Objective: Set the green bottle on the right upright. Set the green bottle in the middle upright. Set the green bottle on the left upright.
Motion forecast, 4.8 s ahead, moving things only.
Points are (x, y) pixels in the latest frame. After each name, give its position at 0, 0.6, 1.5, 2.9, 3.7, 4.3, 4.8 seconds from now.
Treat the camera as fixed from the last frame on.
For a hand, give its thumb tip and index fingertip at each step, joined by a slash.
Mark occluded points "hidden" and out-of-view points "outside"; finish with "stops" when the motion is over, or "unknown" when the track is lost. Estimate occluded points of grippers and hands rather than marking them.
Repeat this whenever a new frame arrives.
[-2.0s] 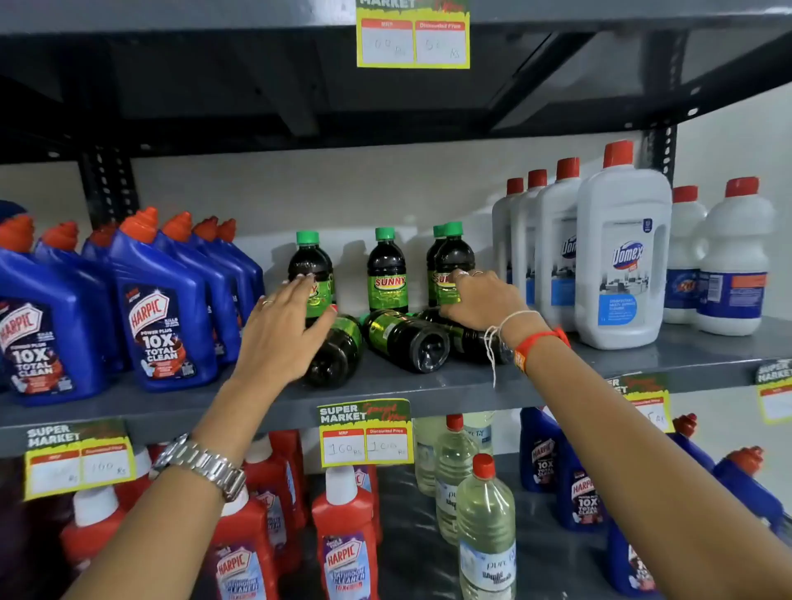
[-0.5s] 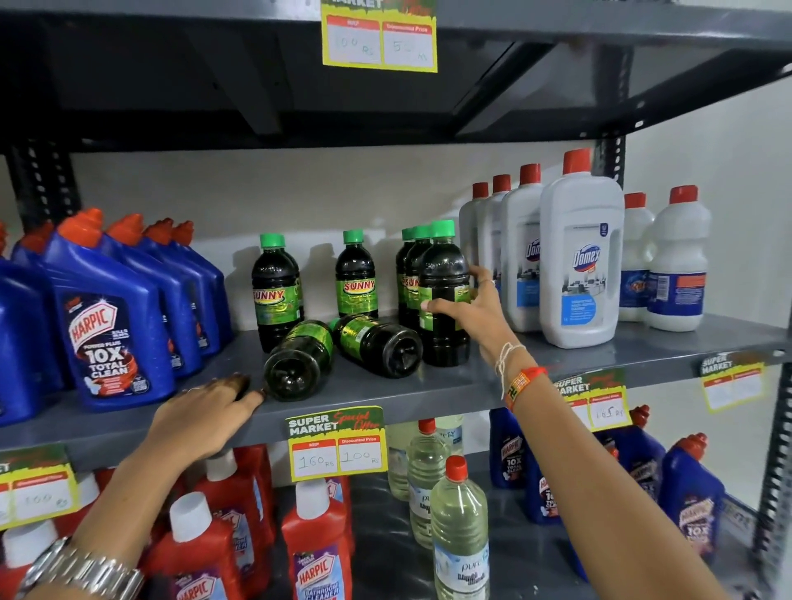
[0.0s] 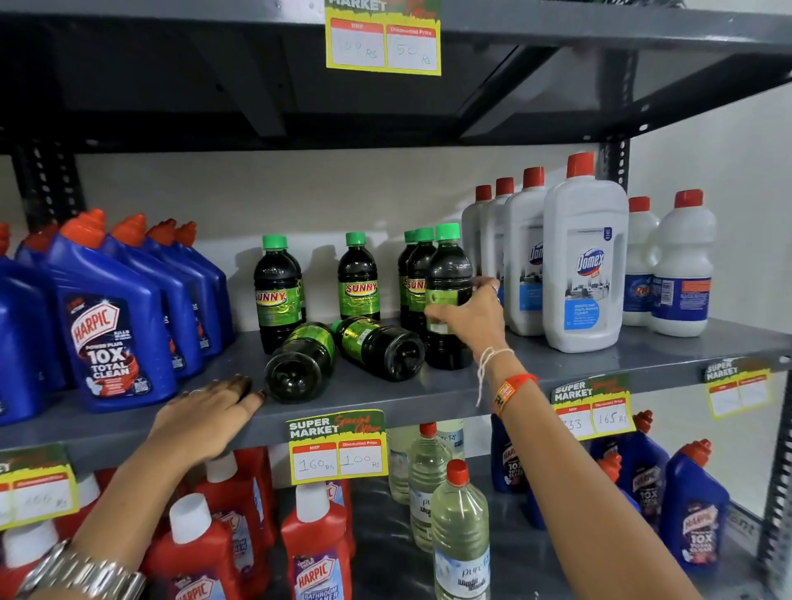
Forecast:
dark Sunny bottle with green cap and label: (379, 348) (379, 348) (379, 348) (368, 306) stops
left hand: (228, 414)/(267, 376) (231, 416)/(263, 379) (250, 399)/(255, 383) (255, 388)/(253, 382) (248, 401)/(253, 382) (261, 391)/(255, 380) (250, 397)/(237, 390)
right hand: (424, 311)/(468, 288) (438, 325)/(468, 297) (424, 310)/(475, 270) (352, 316)/(389, 273) (334, 341)/(385, 296) (341, 332)/(381, 269) unknown

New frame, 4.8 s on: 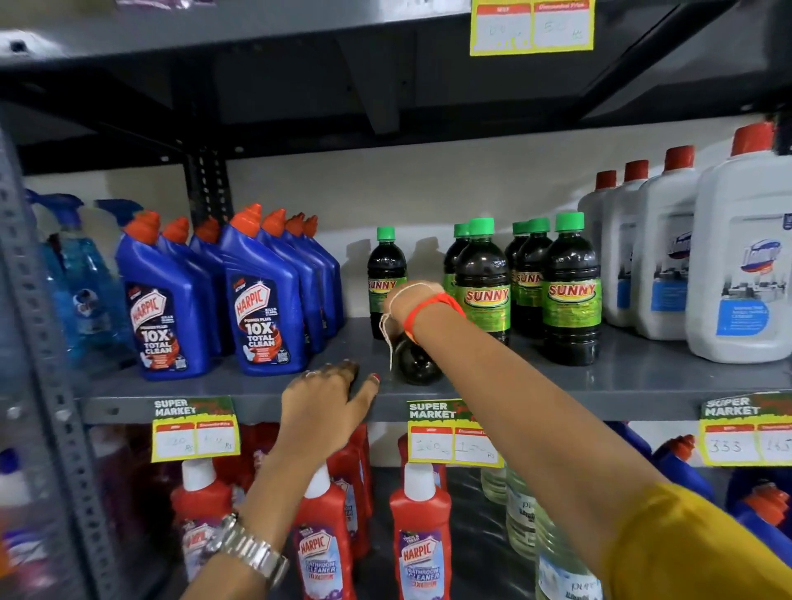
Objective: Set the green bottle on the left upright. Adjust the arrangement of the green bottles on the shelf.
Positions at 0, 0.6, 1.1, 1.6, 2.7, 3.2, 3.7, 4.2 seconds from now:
dark Sunny bottle with green cap and label: (418, 338) (415, 329) (384, 301) stops
left hand: (377, 376)/(359, 370) (376, 376)/(359, 373) (373, 379)/(358, 384) (375, 376)/(359, 380) (373, 376)/(357, 377) (389, 342)/(344, 301) (400, 348)/(384, 328) (404, 348)/(378, 327)

